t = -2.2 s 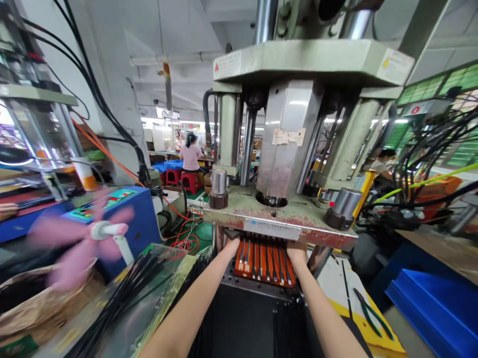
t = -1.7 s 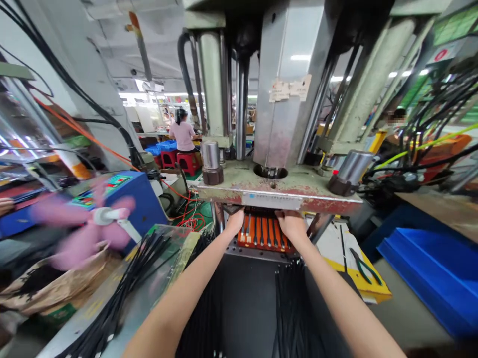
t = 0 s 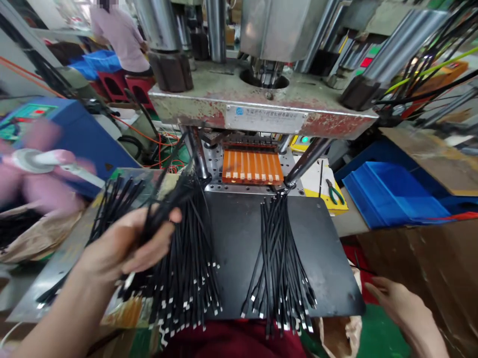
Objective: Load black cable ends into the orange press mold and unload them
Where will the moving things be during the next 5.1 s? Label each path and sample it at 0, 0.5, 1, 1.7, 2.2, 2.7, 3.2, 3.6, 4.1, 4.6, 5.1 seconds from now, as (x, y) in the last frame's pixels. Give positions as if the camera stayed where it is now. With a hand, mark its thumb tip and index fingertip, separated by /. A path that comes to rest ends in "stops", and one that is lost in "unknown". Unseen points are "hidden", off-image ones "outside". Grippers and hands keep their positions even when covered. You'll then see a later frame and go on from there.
bunch of black cables: (155, 219) (98, 220) (85, 238) stops
pair of black cables: hidden hidden hidden hidden (228, 112) (229, 146) (225, 160) (231, 153) stops
left hand: (128, 230)/(182, 221) (101, 219)/(82, 212) (178, 195)/(174, 202) (266, 160)/(250, 172) (245, 152)/(238, 145) (236, 183)/(241, 167) unknown
right hand: (364, 277)/(367, 280) (274, 209)/(283, 217) (288, 195)/(290, 198) (242, 204)/(246, 217) (235, 153)/(240, 163) (237, 153)/(236, 152) (250, 163)/(252, 163) (284, 207)/(291, 217) (254, 202)/(245, 201) (248, 197)/(255, 206) (249, 152)/(252, 161)

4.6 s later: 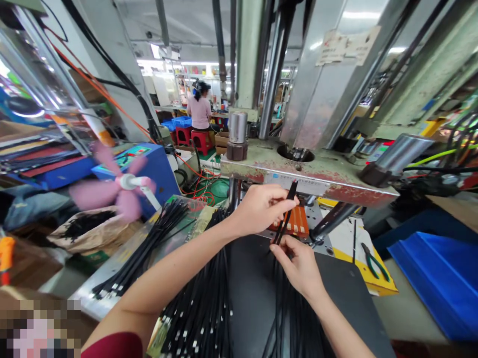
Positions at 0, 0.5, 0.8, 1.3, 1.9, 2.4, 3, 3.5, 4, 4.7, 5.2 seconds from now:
pair of black cables: hidden (300, 205) (287, 205) (276, 211) (289, 209) (289, 209) (289, 209) (289, 209) (289, 209) (289, 209) hidden
pair of black cables: hidden hidden hidden hidden hidden (300, 247) (311, 208) (292, 212) (291, 220) (285, 214) hidden
left hand: (297, 204)/(292, 215) (269, 230)/(277, 226) (278, 226)/(280, 213) unknown
right hand: (273, 244)/(278, 254) (276, 203)/(278, 211) (280, 203)/(278, 200) (288, 213)/(289, 215) (316, 258)/(319, 272) (306, 242)/(304, 253) (288, 233)/(294, 242) (288, 209)/(287, 209) (288, 214)/(292, 217) (311, 249)/(315, 260) (296, 247)/(295, 254)

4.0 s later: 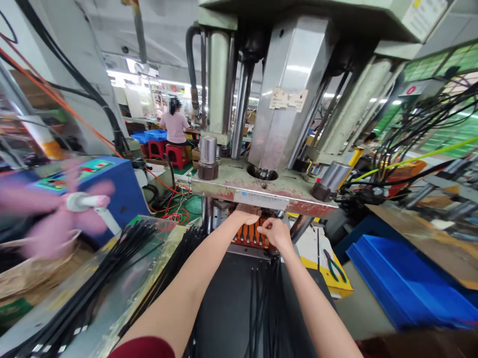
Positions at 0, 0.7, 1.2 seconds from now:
left hand: (263, 211)/(261, 210) (193, 231)/(192, 239) (258, 235)/(261, 240)
right hand: (260, 228)/(263, 230) (280, 261)/(284, 270) (261, 260)/(261, 267)

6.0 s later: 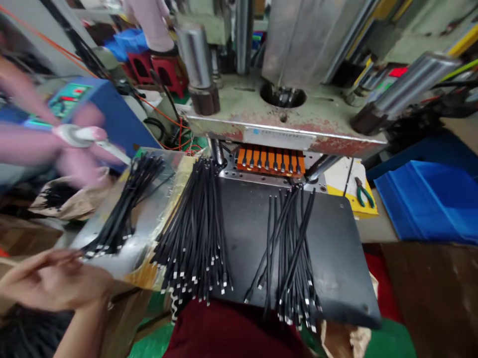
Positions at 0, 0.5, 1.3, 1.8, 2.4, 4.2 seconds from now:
pair of black cables: hidden hidden hidden (304, 214) (226, 210) hidden

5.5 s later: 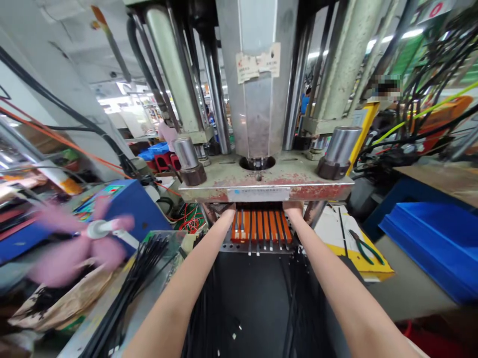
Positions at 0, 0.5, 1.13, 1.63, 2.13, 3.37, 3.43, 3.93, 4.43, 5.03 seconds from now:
bunch of black cables: hidden (253, 219) (261, 228) (286, 278) (206, 289) (115, 304) stops
black plastic runner: hidden hidden hidden (303, 255) outside hidden hidden hidden hidden hidden
pair of black cables: hidden hidden hidden hidden hidden (223, 247) (228, 232) (228, 225) (234, 227) (234, 227)

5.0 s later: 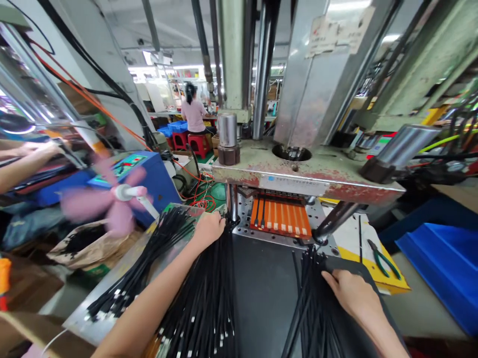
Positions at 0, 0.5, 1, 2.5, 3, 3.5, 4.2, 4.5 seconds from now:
pair of black cables: hidden (305, 274) (297, 259) (273, 216) (272, 213) (272, 213) hidden hidden
pair of black cables: hidden hidden hidden hidden (299, 293) (305, 280) (301, 221) (298, 219)
left hand: (222, 219)/(218, 222) (263, 227)/(261, 232) (319, 240)/(301, 243) (284, 193)/(280, 193) (230, 225)/(225, 222) (241, 223)/(235, 226) (325, 201)/(325, 200) (298, 226)/(299, 220)
right hand: (321, 272)/(327, 287) (311, 261)/(305, 259) (303, 241)/(301, 246) (278, 210)/(279, 210) (315, 268)/(320, 279) (309, 255)/(306, 254) (286, 248)/(286, 253) (291, 206)/(297, 217)

